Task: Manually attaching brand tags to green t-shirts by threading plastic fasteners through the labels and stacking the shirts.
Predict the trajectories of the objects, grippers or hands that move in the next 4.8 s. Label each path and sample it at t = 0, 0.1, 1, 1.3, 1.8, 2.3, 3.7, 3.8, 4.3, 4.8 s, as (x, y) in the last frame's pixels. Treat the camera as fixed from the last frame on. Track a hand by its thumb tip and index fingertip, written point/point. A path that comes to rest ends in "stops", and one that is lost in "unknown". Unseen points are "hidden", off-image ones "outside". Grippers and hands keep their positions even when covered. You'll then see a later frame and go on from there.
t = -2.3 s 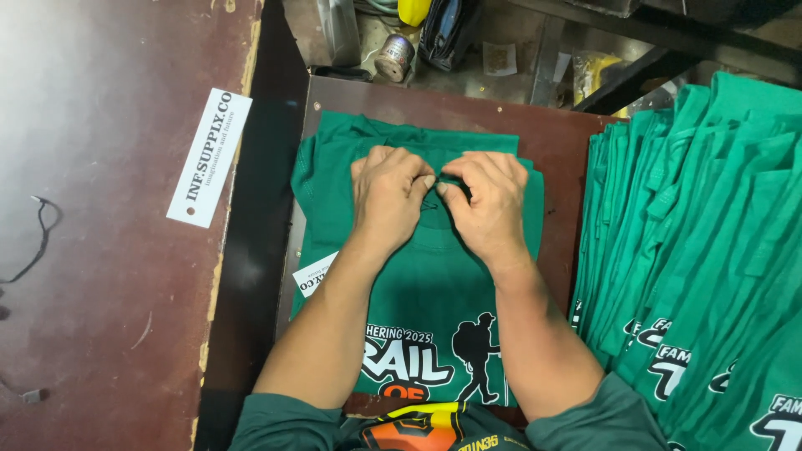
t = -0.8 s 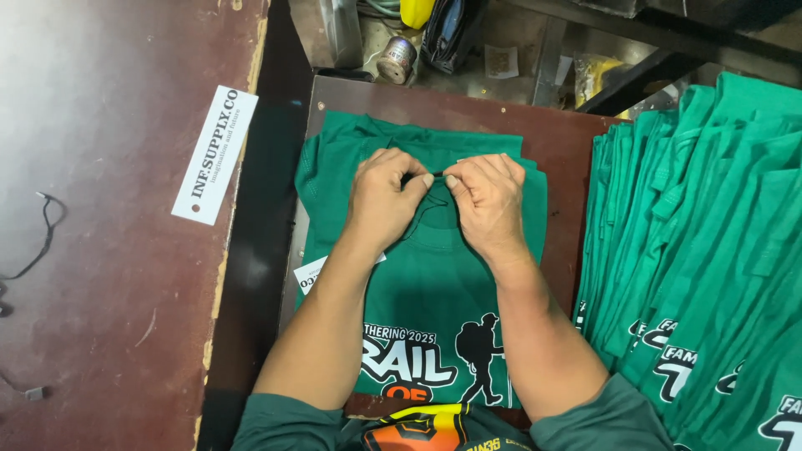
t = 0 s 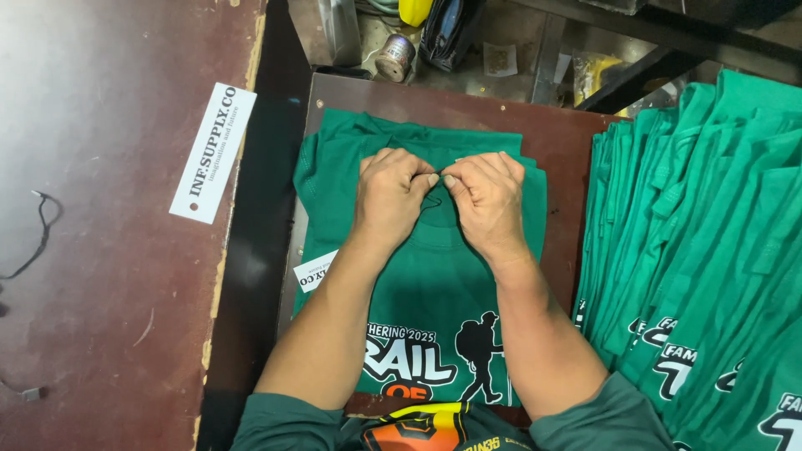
white brand tag with black cord: (320, 271) (319, 270) (423, 211) (415, 228) (420, 230) (420, 237) (446, 303) stops
left hand: (435, 179)/(430, 178) (435, 179)/(431, 179) (417, 166)/(419, 154) (407, 164)/(413, 145) (402, 175)/(400, 155) (401, 161)/(380, 139) (476, 260)/(474, 219) (498, 336)/(503, 292) (493, 429)/(504, 359) (455, 356)/(457, 346)
right hand: (445, 175)/(445, 176) (447, 173)/(444, 167) (575, 150)/(568, 151) (591, 153)/(582, 155) (611, 182)/(601, 188) (508, 297)/(511, 303) (482, 386)/(493, 334) (489, 376)/(500, 330) (522, 364)/(540, 324) (573, 358)/(562, 313)

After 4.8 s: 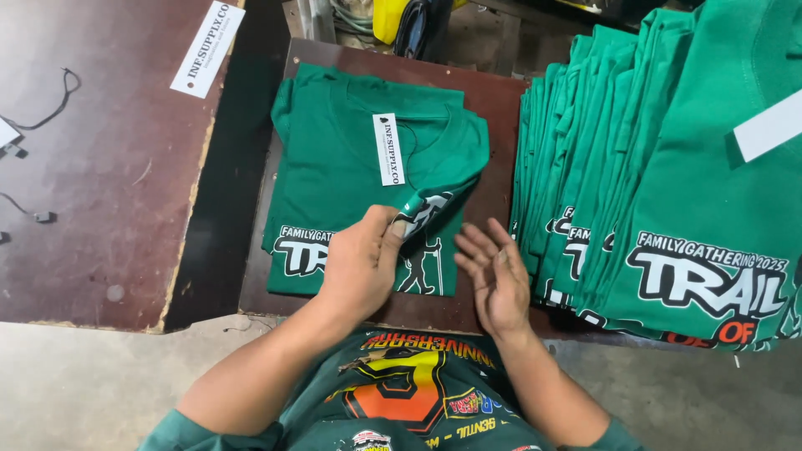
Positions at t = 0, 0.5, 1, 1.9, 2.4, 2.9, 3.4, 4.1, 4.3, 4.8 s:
green printed t-shirt: (373, 194) (377, 198) (377, 196) (402, 172) (611, 102) outside (723, 176) (751, 190) (718, 193) (718, 193)
white brand tag with black cord: (388, 149) (388, 149) (388, 149) (379, 104) outside outside outside outside outside outside
left hand: (401, 231)/(403, 227) (440, 323)/(441, 255) (415, 299)/(442, 223) (449, 266)/(468, 202) outside outside (771, 298)/(798, 275) outside/(794, 315) outside outside/(799, 18)
right hand: (502, 250)/(494, 219) (476, 206)/(430, 196) (496, 200)/(433, 186) (538, 148)/(502, 127) (624, 169)/(597, 150) (757, 173)/(724, 154) outside outside outside outside

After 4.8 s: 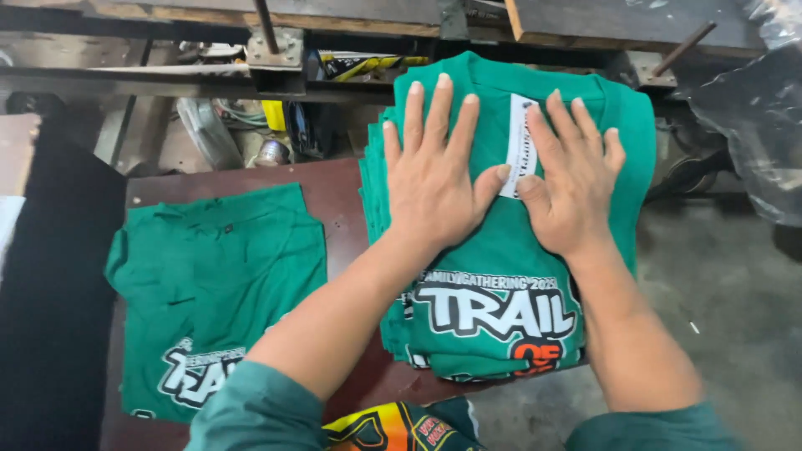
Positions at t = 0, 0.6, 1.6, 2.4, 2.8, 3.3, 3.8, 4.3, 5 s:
green printed t-shirt: (215, 294) (215, 294) (311, 290) (291, 286) (307, 278) (305, 280) (313, 287) (321, 288) (325, 288)
left hand: (511, 171)/(474, 101) (257, 306)/(220, 269) (185, 325)/(167, 329) (153, 363)/(102, 346) (146, 361)/(121, 341) (176, 352)/(128, 333) (146, 343)/(129, 334) (179, 314)/(155, 316) (167, 302)/(135, 285)
right hand: (523, 185)/(532, 114) (393, 229)/(387, 173) (201, 235)/(199, 220) (226, 263)/(225, 246) (333, 278)/(344, 253) (206, 260)/(174, 241) (174, 213)/(169, 206) (193, 239)/(165, 244) (192, 270)/(183, 265)

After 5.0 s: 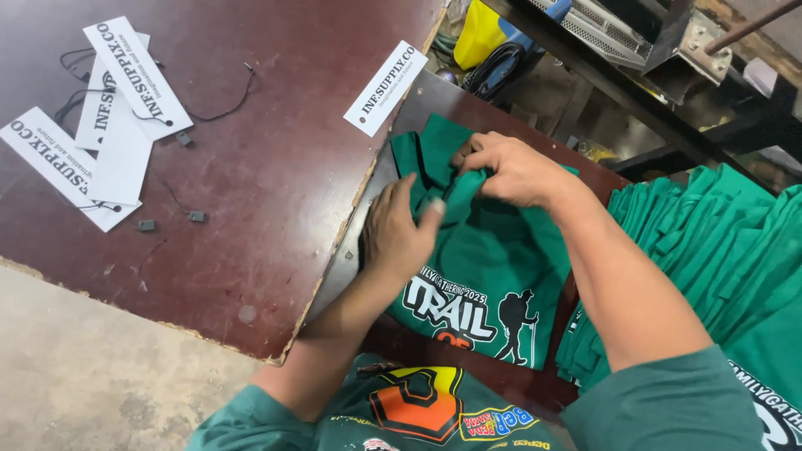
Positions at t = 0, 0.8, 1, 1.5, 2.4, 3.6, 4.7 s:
green printed t-shirt: (476, 251) (477, 249) (470, 244) (482, 243) (479, 249) (484, 232) (483, 239)
left hand: (438, 210)/(416, 177) (436, 167)/(416, 173) (408, 228)/(382, 191) (484, 207)/(492, 169) (481, 181)/(474, 172) (494, 138)/(487, 112) (494, 207)/(483, 149)
right hand: (466, 193)/(459, 183) (444, 146)/(443, 116) (453, 151)/(454, 98) (553, 185)/(557, 163) (563, 203)/(563, 199) (578, 202)/(588, 192) (517, 201)/(547, 168)

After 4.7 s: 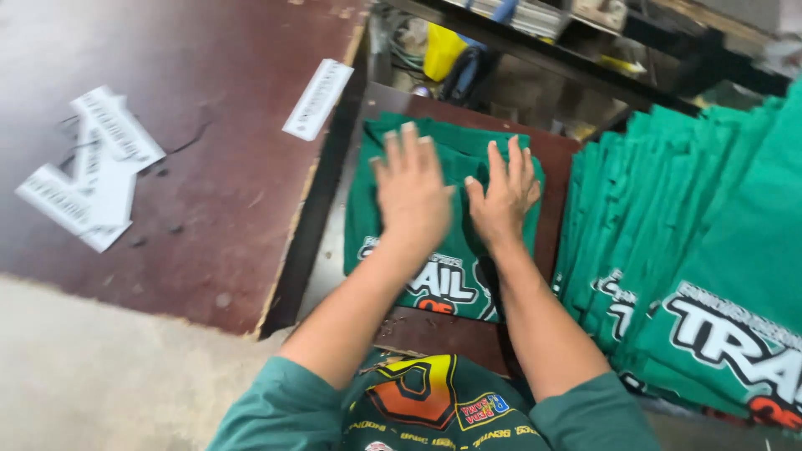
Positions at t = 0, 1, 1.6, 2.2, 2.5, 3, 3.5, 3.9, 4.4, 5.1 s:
white brand tag with black cord: (119, 128) (107, 128) (170, 136) (207, 80) (440, 110) (567, 268) (502, 265) (453, 262) (386, 195) (385, 180)
left hand: (446, 191)/(422, 140) (65, 125)/(73, 111) (216, 152)/(168, 100) (238, 81)/(221, 87) (444, 109)/(416, 74) (620, 134)/(613, 156) (583, 148)/(589, 148) (567, 163)/(574, 152) (438, 218)/(432, 224) (435, 196)/(436, 200)
right hand: (470, 183)/(490, 147) (199, 136)/(170, 110) (202, 95)/(217, 117) (408, 46)/(404, 47) (658, 13)/(670, 3) (673, 135)/(671, 127) (610, 149)/(614, 129) (572, 154)/(581, 129) (460, 214)/(462, 192) (469, 160)/(468, 151)

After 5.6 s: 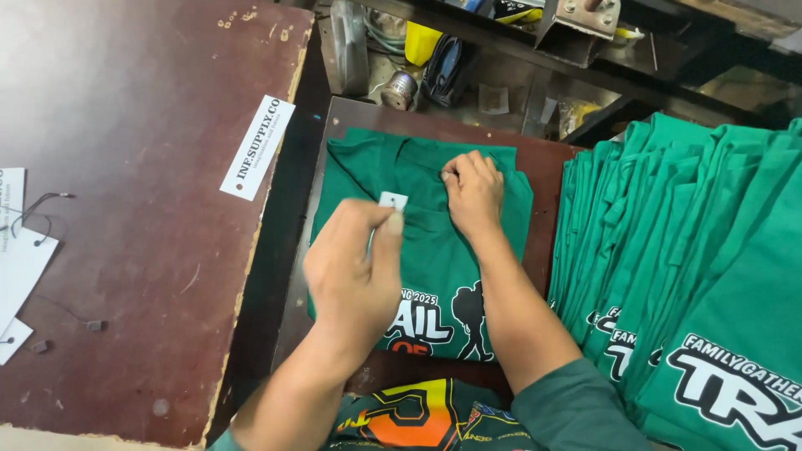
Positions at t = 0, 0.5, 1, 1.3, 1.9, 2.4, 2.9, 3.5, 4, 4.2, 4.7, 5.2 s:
white brand tag with black cord: (390, 208) (392, 243) (391, 242) (387, 259) (390, 253) stops
left hand: (394, 213)/(403, 222) (423, 157)/(427, 161) (422, 157)/(426, 158) (440, 180)/(439, 182) (438, 173)/(435, 174) (428, 161)/(431, 160) (433, 163)/(436, 160) (428, 160)/(433, 163) (430, 161)/(433, 166) stops

